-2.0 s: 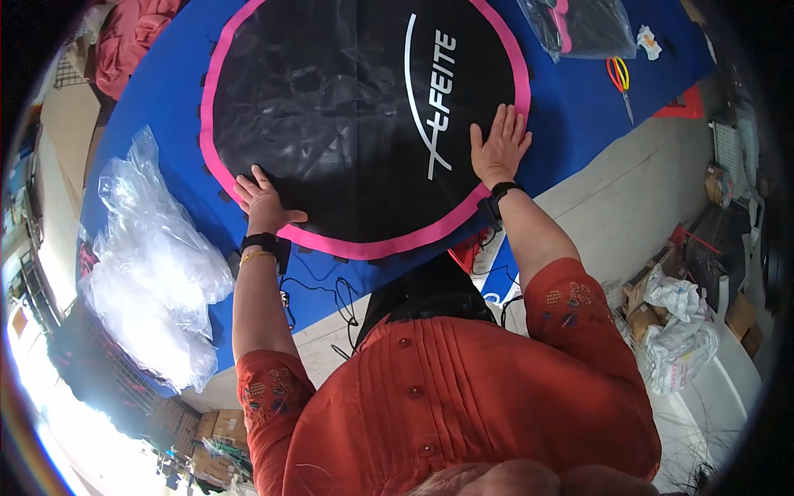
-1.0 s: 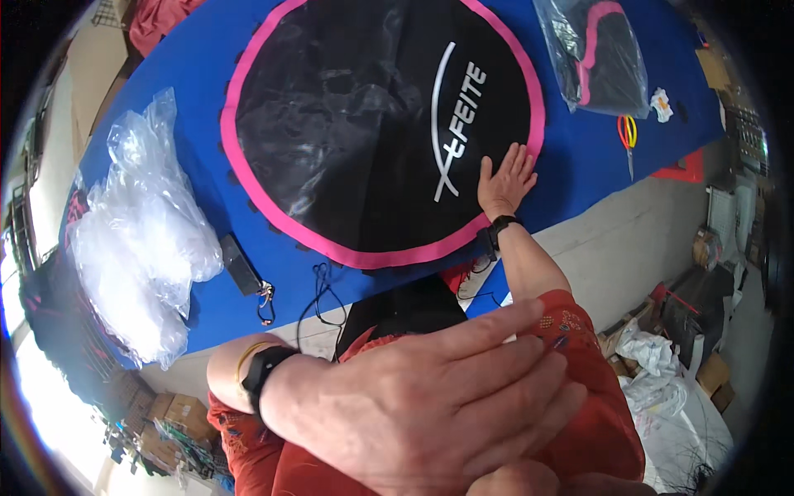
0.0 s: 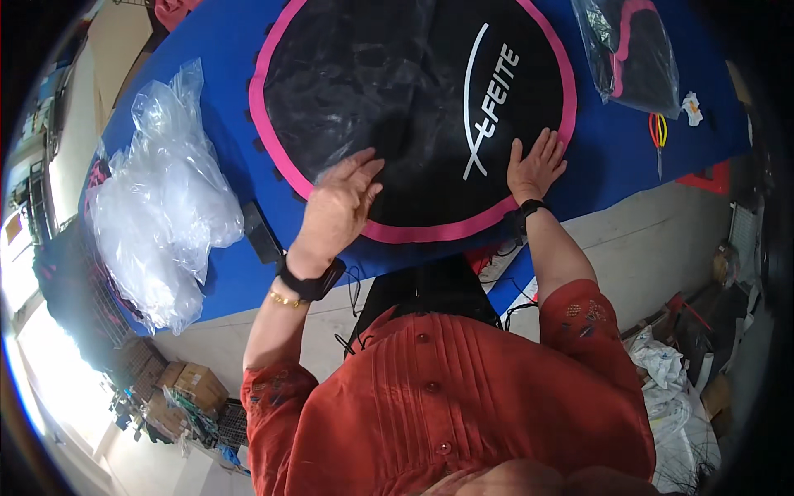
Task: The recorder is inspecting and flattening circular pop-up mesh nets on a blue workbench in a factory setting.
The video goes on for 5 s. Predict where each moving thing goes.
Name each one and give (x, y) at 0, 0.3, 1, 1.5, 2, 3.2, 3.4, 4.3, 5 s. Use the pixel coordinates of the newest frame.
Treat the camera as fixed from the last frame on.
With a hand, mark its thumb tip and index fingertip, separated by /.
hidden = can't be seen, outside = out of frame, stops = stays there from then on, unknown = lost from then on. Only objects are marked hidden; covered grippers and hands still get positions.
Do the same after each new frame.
left hand: (376, 191)/(380, 159) (385, 220)/(390, 180) (383, 219)/(390, 158) stops

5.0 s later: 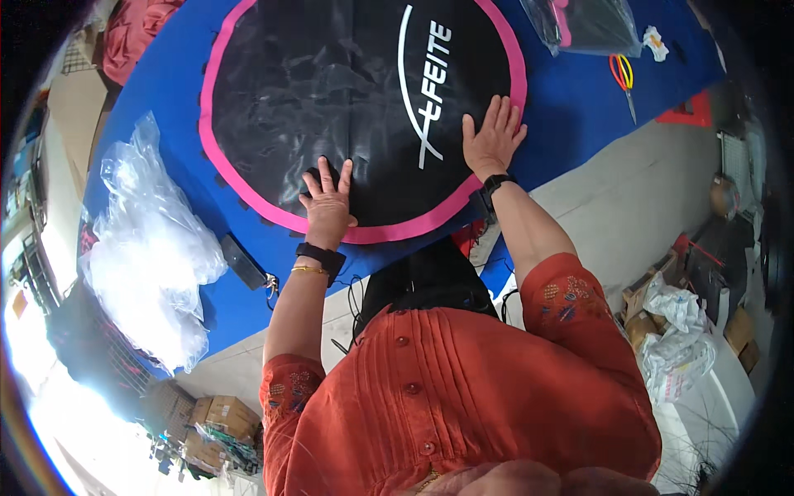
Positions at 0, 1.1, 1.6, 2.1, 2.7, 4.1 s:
left hand: (350, 223)/(348, 161) (362, 222)/(354, 162) (402, 199)/(372, 148) (397, 202)/(376, 151) (357, 142)/(333, 114) unknown
right hand: (468, 117)/(498, 97) (469, 112)/(495, 87) (438, 104)/(433, 71) (385, 153)/(363, 115) (363, 115)/(353, 77) (352, 92)/(346, 58)

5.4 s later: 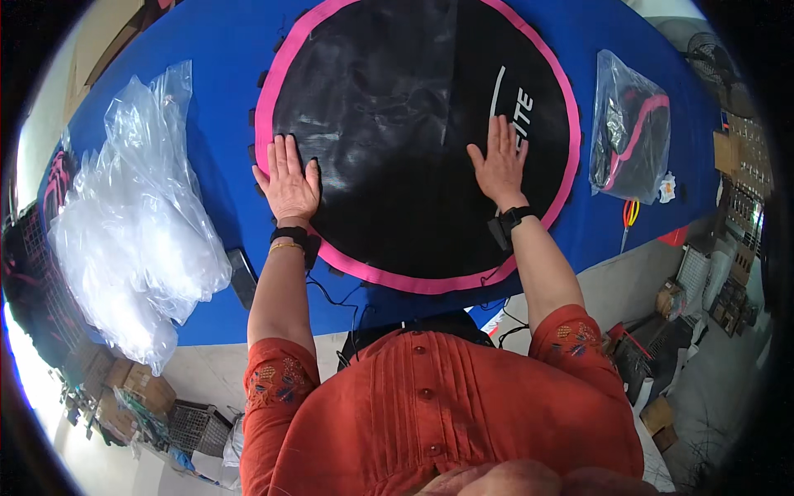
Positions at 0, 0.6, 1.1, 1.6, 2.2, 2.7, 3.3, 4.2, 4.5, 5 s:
round black mesh mat with pink rim and white logo: (422, 130) (422, 130) (423, 137) (413, 125) (410, 116) (429, 139) (432, 136) (438, 153) (446, 158) (445, 157)
right hand: (472, 146)/(496, 118) (527, 190)/(553, 176) (446, 260)/(456, 225) (463, 223)/(472, 196) (493, 208)/(497, 182) (519, 203)/(535, 188) (519, 208)/(535, 192) (543, 191)/(558, 174) (534, 212)/(553, 199) (533, 214)/(551, 201)

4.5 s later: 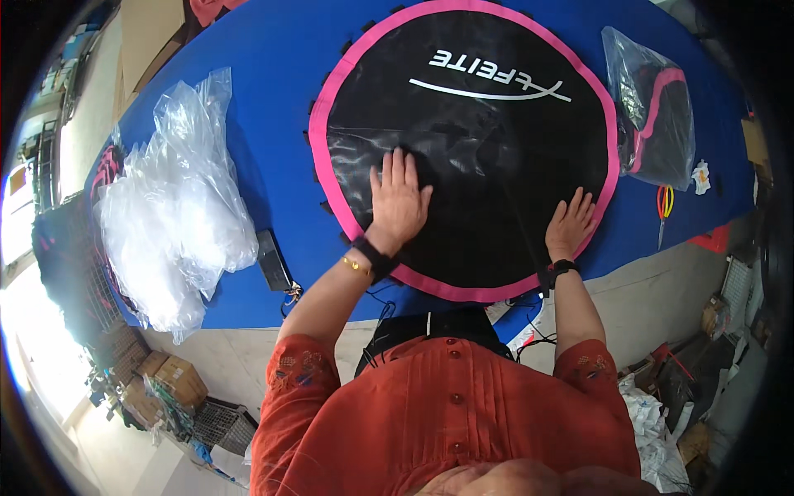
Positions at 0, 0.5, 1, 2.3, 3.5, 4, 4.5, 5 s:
left hand: (428, 192)/(407, 157) (418, 151)/(398, 117) (377, 140)/(350, 112) (456, 163)/(439, 124) (363, 255)/(375, 231) (371, 268)/(383, 230) (375, 262)/(388, 226) (347, 302)/(331, 294)

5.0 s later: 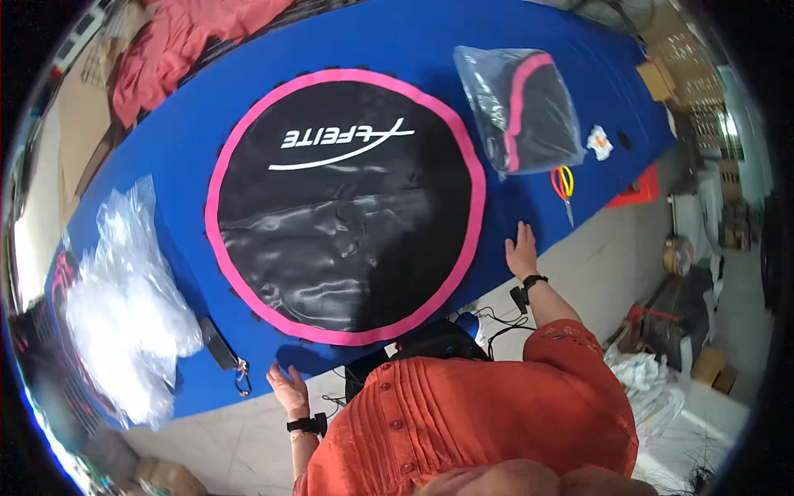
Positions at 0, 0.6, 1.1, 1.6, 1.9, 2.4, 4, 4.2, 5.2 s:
left hand: (290, 367)/(275, 363) (291, 381)/(299, 370) (290, 379)/(283, 371) (281, 366)/(294, 369) (325, 402)/(328, 398) (486, 479)/(465, 457) (428, 450)/(426, 432) (421, 449)/(423, 433) (279, 433)/(280, 424)
right hand: (508, 239)/(522, 222) (520, 230)/(533, 212) (527, 220)/(540, 201) (505, 223)/(520, 195) (507, 236)/(517, 207) (509, 231)/(517, 203) stops

